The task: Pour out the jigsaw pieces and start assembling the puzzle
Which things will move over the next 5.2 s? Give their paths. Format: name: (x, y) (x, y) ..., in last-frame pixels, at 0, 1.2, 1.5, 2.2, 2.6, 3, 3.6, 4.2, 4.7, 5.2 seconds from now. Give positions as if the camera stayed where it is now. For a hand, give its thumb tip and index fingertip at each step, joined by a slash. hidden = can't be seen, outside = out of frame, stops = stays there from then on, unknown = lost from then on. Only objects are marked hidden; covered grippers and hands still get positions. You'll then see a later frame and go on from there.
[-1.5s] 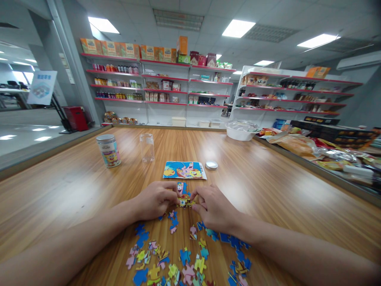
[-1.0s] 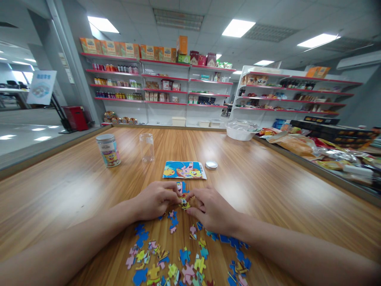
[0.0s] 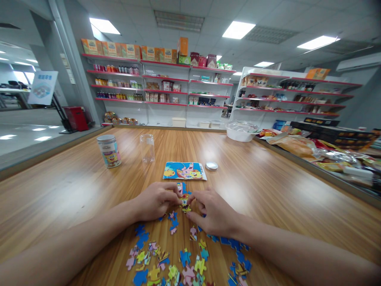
right hand: (189, 214)/(189, 207) (195, 212)/(186, 216) (198, 213)/(184, 204) (199, 214)/(187, 215) (199, 208)/(190, 210) (199, 212)/(189, 218) (199, 216)/(196, 225) (199, 219)/(192, 227) stops

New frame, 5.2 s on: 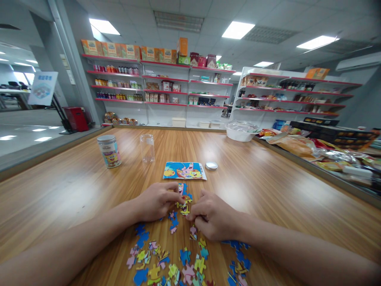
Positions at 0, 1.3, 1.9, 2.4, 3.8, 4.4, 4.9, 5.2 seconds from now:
blue puzzle piece: hidden hidden hidden (225, 238) (225, 238) (225, 238) (223, 245) (219, 248)
left hand: (176, 200)/(186, 205) (172, 204)/(185, 214) stops
right hand: (197, 219)/(191, 227) (199, 222)/(191, 226) (199, 224)/(190, 224) (201, 216)/(189, 222) (212, 206)/(220, 210) (217, 231)/(227, 219) (219, 233)/(227, 220) (225, 243)/(231, 224)

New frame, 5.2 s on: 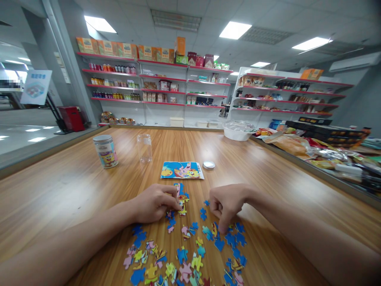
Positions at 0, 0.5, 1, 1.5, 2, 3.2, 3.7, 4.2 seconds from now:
blue puzzle piece: (231, 240) (226, 241) (212, 229) stops
right hand: (222, 241)/(227, 222) (235, 251)/(231, 228) (215, 235)/(226, 229) (222, 236)/(209, 224) (223, 234)/(216, 223) (215, 221)/(214, 213) (214, 219)/(214, 212) (209, 224)/(216, 213)

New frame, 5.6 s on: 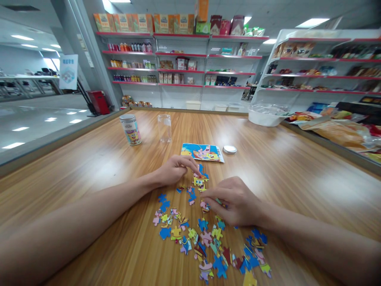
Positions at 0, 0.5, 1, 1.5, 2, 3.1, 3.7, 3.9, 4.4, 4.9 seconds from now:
left hand: (186, 172)/(199, 176) (184, 180)/(190, 181) (186, 180)/(188, 186) (191, 178)/(193, 183) (197, 181)/(199, 180) (196, 180)/(198, 181) (196, 179)/(198, 180) (198, 180)/(199, 178) stops
right hand: (208, 199)/(201, 199) (216, 178)/(214, 183) (216, 188)/(215, 193) (217, 186)/(218, 192) (217, 198)/(217, 204) (211, 206)/(207, 208) (211, 207)/(204, 210) (213, 206)/(208, 210) (216, 188)/(215, 185) (225, 197)/(230, 183)

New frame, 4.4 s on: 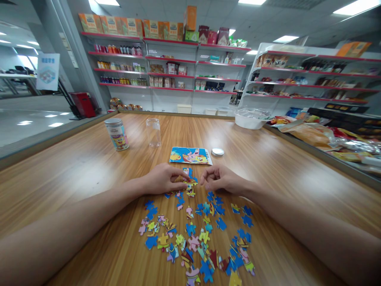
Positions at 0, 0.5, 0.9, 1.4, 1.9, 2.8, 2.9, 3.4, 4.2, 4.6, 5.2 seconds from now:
yellow puzzle piece: hidden hidden hidden (205, 221) (204, 219) (193, 187) stops
right hand: (204, 191)/(203, 187) (212, 199)/(216, 185) (210, 210)/(215, 197) (204, 219)/(213, 201) (206, 229)/(205, 213) (195, 187)/(200, 190) (197, 185)/(201, 189) (206, 189)/(193, 189) (207, 189)/(196, 191) (198, 191)/(201, 195) (199, 191)/(195, 192)

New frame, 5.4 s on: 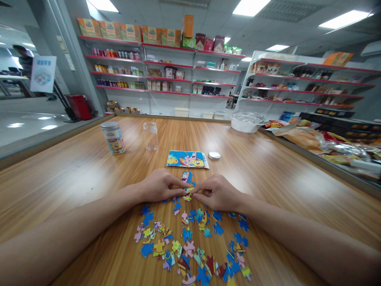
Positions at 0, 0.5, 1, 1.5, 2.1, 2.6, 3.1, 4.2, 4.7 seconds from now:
left hand: (186, 193)/(190, 187) (186, 193)/(186, 189) (185, 193)/(187, 188) (179, 183)/(181, 172) (180, 190)/(183, 178) (181, 190)/(184, 180) (182, 189)/(184, 180) (182, 187)/(185, 178) (182, 187)/(184, 170)
right hand: (196, 194)/(191, 195) (199, 193)/(197, 196) (197, 191)/(194, 195) (196, 190)/(191, 179) (195, 190)/(192, 184) (195, 190)/(192, 185) (195, 190)/(192, 184) (196, 189)/(193, 182) (196, 189)/(199, 191)

